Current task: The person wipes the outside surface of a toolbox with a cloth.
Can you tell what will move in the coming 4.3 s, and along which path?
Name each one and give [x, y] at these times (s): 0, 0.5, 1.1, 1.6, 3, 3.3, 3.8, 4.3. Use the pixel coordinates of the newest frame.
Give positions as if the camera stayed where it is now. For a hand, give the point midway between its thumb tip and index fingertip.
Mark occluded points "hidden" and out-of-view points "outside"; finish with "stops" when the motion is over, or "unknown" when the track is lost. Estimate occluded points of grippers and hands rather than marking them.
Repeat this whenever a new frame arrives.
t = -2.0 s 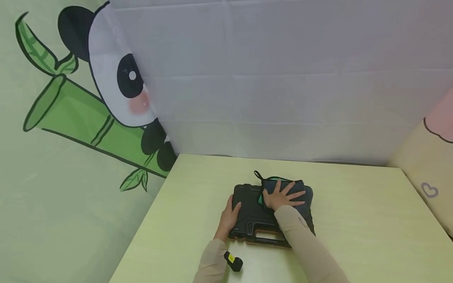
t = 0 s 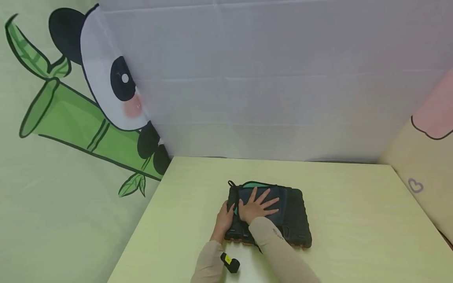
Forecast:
dark blue and green cloth: [260, 204] [276, 205] [286, 211] [260, 218] [274, 225] [271, 221] [300, 217] [301, 213]
right hand: [242, 192] [258, 194] [266, 199] [238, 208] [246, 218] [244, 215] [284, 204] [301, 211]

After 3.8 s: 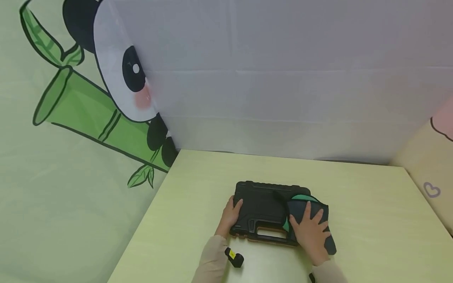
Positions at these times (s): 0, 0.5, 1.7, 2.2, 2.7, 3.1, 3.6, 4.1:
dark blue and green cloth: [310, 223] [311, 219] [306, 195] [316, 233] [318, 231] [314, 216] [312, 199] [308, 187]
right hand: [294, 208] [311, 217] [304, 194] [312, 227] [314, 224] [311, 210] [310, 191] [306, 181]

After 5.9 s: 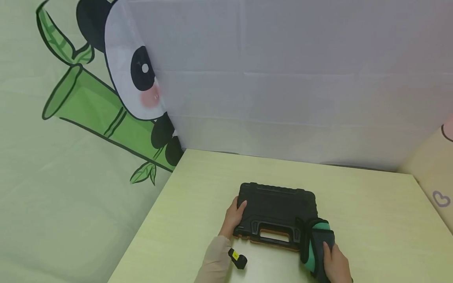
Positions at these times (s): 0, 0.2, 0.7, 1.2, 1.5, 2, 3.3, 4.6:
dark blue and green cloth: hidden [321, 241] [315, 213] [309, 195] [307, 197] [304, 197] [259, 190] [274, 195]

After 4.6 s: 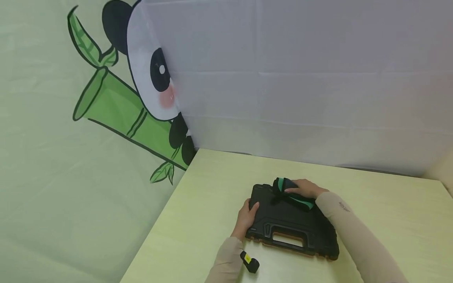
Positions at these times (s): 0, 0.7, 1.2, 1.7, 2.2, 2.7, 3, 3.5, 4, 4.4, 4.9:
dark blue and green cloth: [294, 193] [323, 193] [316, 191] [294, 189] [281, 186] [269, 185] [271, 184] [290, 185] [318, 185] [322, 190] [306, 184]
right hand: [279, 186] [308, 185] [298, 185] [279, 184] [264, 180] [254, 179] [257, 179] [276, 179] [303, 179] [308, 180] [290, 177]

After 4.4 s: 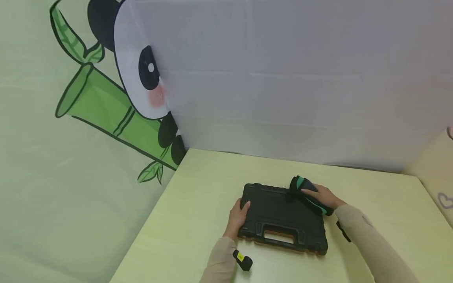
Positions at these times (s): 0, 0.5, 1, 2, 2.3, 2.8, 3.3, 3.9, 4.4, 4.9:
dark blue and green cloth: [311, 195] [295, 188] [274, 185] [263, 189] [270, 190] [283, 190] [304, 200] [313, 206] [315, 227] [322, 241]
right hand: [297, 185] [279, 180] [258, 179] [250, 181] [257, 183] [270, 183] [290, 190] [304, 199] [299, 224] [302, 244]

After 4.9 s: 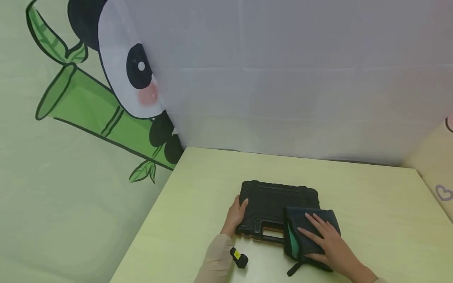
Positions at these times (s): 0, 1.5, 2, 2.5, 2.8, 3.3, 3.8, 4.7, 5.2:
dark blue and green cloth: [311, 237] [266, 229] [284, 223] [302, 240] [312, 246] [296, 252] [274, 234] [267, 226] [268, 217]
right hand: [292, 240] [247, 234] [266, 228] [286, 242] [296, 246] [279, 255] [255, 239] [245, 220] [245, 208]

